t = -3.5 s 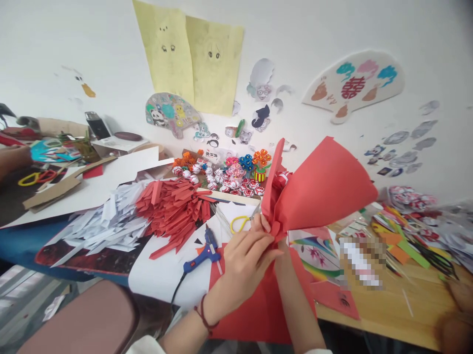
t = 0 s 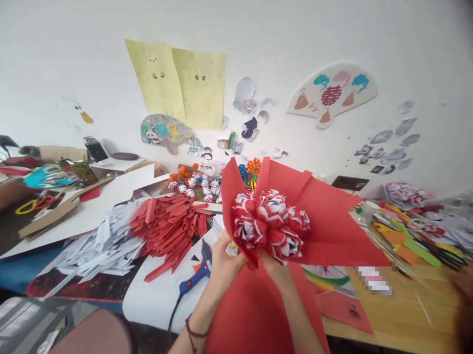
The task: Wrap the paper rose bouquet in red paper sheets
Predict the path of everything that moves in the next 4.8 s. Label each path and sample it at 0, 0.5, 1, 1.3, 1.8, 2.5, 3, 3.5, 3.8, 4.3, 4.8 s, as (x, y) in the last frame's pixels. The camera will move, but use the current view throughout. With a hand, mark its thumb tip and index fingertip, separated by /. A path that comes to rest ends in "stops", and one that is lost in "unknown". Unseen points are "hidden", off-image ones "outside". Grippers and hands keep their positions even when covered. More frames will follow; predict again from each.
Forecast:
paper rose bouquet in red wrapping: (273, 221) (268, 229) (261, 223) (256, 218) (257, 218) (257, 207) (283, 212) (284, 207) (294, 198) (291, 196) (282, 194)
left hand: (254, 249)/(250, 237) (241, 250)/(239, 254) unknown

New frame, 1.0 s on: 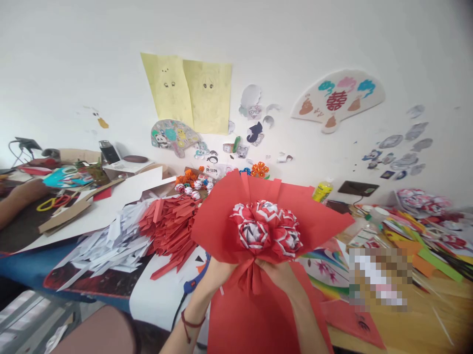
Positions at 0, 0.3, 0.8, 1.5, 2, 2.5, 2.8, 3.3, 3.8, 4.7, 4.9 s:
paper rose bouquet in red wrapping: (264, 225) (260, 220) (260, 220) (261, 209) (287, 214) (287, 210) (298, 201) (294, 199) (285, 197) (279, 198) (276, 198)

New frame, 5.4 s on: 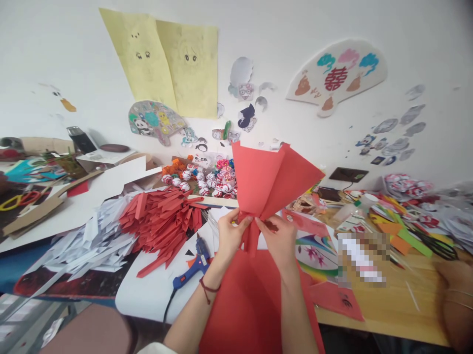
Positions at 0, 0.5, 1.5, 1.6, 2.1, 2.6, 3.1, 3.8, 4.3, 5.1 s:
paper rose bouquet in red wrapping: (268, 185) (271, 178) (265, 174) (265, 174) (269, 175) (265, 185) (262, 186) (278, 186) (264, 187) (244, 186)
blue hot glue gun: (198, 262) (198, 262) (198, 262) (198, 262) (198, 262) (198, 262) (198, 262) (204, 254) (201, 262) (190, 270)
left hand: (251, 216)/(252, 215) (254, 214)/(255, 207) (254, 215)/(257, 209) (254, 215)/(257, 209) (256, 217)/(258, 210) (258, 219)/(256, 216) (257, 219)/(258, 217) (212, 253)/(212, 242) (192, 272)/(195, 256) (175, 280)/(185, 258)
right hand: (258, 218)/(258, 224) (258, 216)/(261, 219) (260, 215)/(263, 218) (261, 215)/(263, 218) (263, 219)/(261, 223) (260, 221)/(259, 221) (261, 220)/(260, 224) (267, 218)/(271, 226) (259, 216)/(259, 221) (243, 216)/(245, 216)

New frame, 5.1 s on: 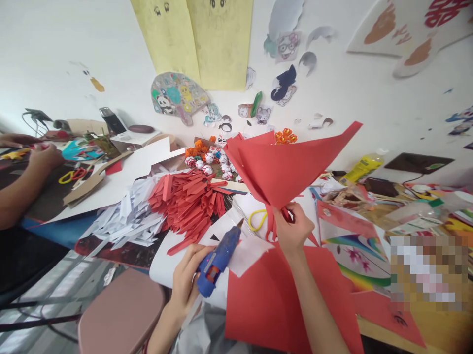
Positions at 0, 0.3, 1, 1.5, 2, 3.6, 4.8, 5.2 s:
paper rose bouquet in red wrapping: (281, 172) (271, 173) (250, 181) (241, 183) (238, 183) (266, 202) (255, 239) (266, 238)
blue hot glue gun: (218, 260) (228, 253) (221, 251) (217, 252) (213, 249) (236, 242) stops
left hand: (205, 273)/(215, 250) (214, 270)/(223, 246) (207, 269)/(214, 248) (203, 266)/(214, 254) (199, 269)/(206, 246) (238, 238)/(237, 223) unknown
right hand: (278, 208)/(280, 208) (275, 209)/(275, 209) (267, 212)/(265, 213) (267, 215)/(262, 216) (270, 212)/(265, 211) (281, 229)/(279, 226) (302, 257)/(295, 259) (309, 257)/(302, 258)

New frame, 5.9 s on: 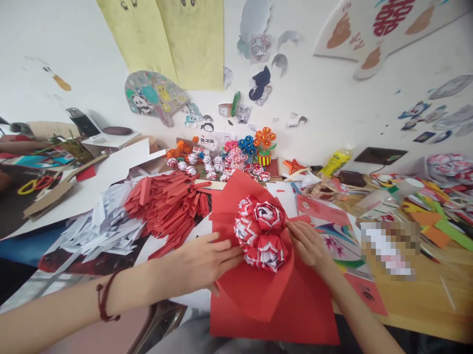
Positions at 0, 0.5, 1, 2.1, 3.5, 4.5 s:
paper rose bouquet in red wrapping: (260, 239) (258, 244) (262, 249) (268, 211) (271, 197) (264, 164)
left hand: (226, 285)/(245, 260) (235, 289)/(247, 260) (237, 284)/(249, 260) (247, 219)/(247, 202) (259, 227)/(239, 185) (260, 176)/(259, 179)
right hand: (292, 236)/(283, 239) (291, 247)/(284, 247) (295, 252)/(290, 251) (300, 238)/(297, 241) (286, 238)/(291, 242) (262, 199)/(269, 204)

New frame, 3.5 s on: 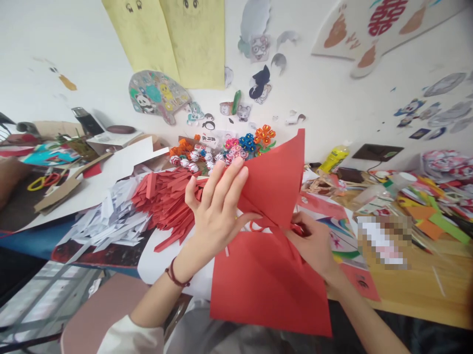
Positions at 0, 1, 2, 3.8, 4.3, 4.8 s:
paper rose bouquet in red wrapping: (270, 187) (264, 158) (285, 147) hidden hidden hidden
left hand: (258, 213)/(240, 174) (259, 169)/(259, 172) (269, 188)/(275, 191) unknown
right hand: (284, 226)/(288, 230) (262, 192)/(268, 196) (277, 185)/(277, 183) unknown

